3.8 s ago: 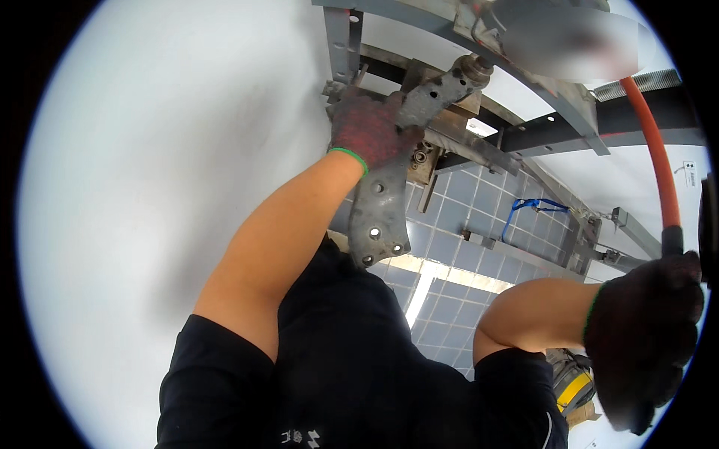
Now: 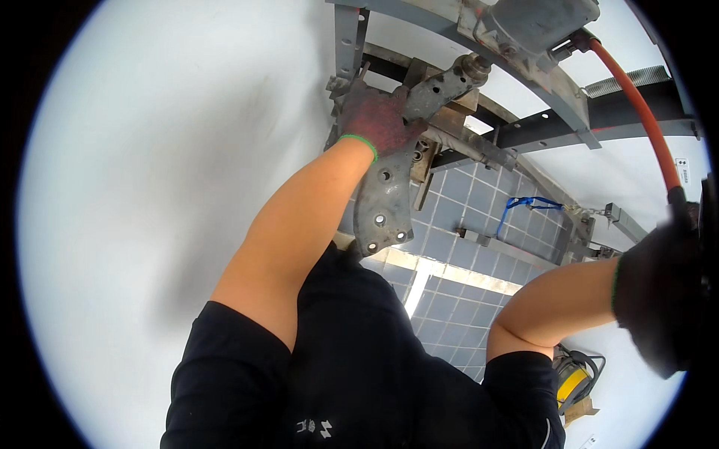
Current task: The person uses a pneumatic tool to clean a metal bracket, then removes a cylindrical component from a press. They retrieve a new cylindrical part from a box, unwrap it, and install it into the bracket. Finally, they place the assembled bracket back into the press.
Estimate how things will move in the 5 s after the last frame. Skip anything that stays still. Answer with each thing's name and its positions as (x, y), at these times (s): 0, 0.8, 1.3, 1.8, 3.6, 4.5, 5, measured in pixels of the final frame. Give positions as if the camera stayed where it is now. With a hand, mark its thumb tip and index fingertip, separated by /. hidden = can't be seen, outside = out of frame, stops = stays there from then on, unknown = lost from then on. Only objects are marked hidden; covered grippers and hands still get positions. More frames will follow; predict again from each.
orange pump handle with black grip: hidden (633, 160) (650, 142) (665, 125) (665, 141) (666, 148) (664, 148)

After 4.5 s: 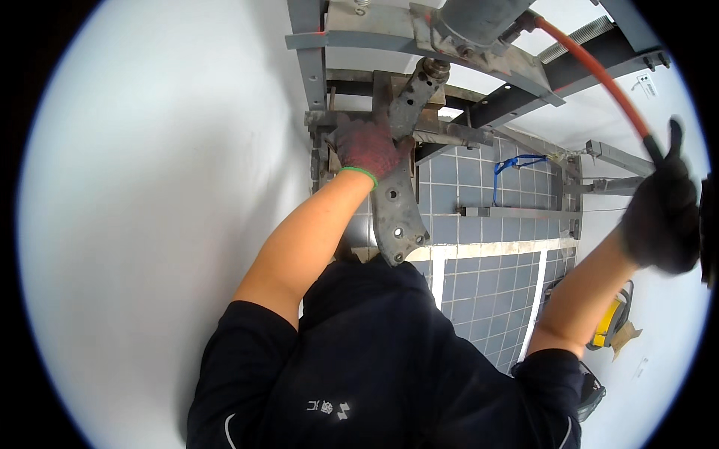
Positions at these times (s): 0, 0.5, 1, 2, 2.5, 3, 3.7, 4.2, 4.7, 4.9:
orange pump handle with black grip: (624, 101) (622, 104) (620, 108) (590, 120) (610, 111) (629, 102) (563, 131) (595, 119) (632, 106) (604, 117)
left hand: (407, 140)/(374, 113) (403, 142)/(370, 116) (407, 140)/(377, 113) (365, 153)/(340, 143) (398, 196)/(398, 194) (403, 205)/(397, 197) stops

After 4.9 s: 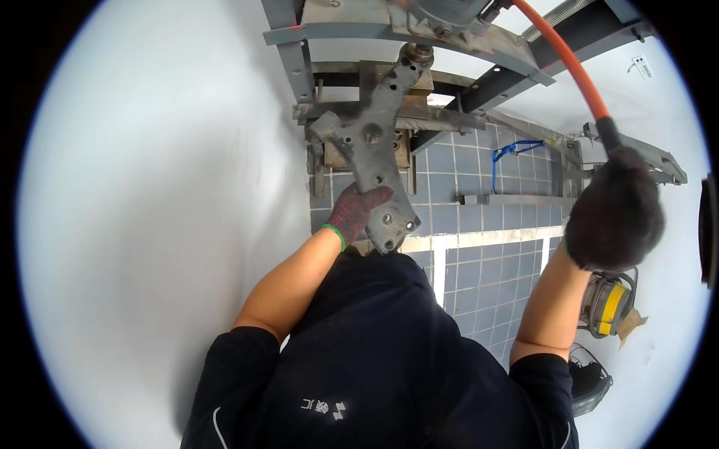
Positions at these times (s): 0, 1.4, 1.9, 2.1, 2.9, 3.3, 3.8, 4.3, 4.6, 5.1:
orange pump handle with black grip: (584, 81) (605, 70) (543, 105) (573, 94) (600, 73) (544, 106) (569, 94) (596, 83) (547, 107) (581, 88)
right hand: (621, 179)/(614, 164) (691, 166)/(678, 134) (556, 234)/(543, 198) (621, 189)/(605, 163) (671, 182)/(662, 156) (554, 223)/(544, 192) unknown

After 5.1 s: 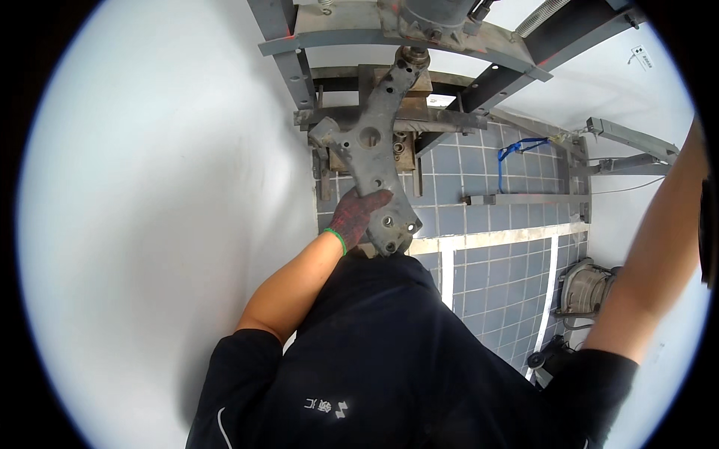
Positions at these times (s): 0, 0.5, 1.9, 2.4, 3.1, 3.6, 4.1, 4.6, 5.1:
orange pump handle with black grip: (577, 78) (608, 59) (601, 49) (535, 95) (546, 96) (563, 109) (506, 179) (471, 110) (475, 111)

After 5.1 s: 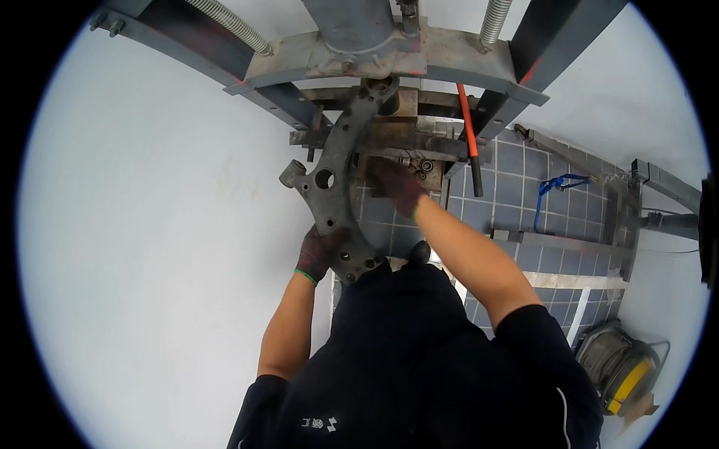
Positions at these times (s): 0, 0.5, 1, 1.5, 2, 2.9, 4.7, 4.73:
gray metal control arm bracket: (327, 191) (341, 182) (379, 199) (448, 248) (468, 342) (377, 398) (363, 410) (366, 408)
left hand: (348, 227)/(344, 221) (344, 233)/(338, 218) (365, 247)/(358, 227) (389, 242)/(385, 210) (393, 115)/(398, 95) (329, 133)/(325, 98) (320, 175)/(321, 147) (325, 168)/(324, 138)
right hand: (375, 162)/(371, 157) (352, 156)/(360, 151) (375, 199)/(408, 182) (458, 245)/(481, 231) (445, 342)/(476, 342) (379, 403)/(381, 412) (380, 415)/(378, 418) (383, 420)/(378, 424)

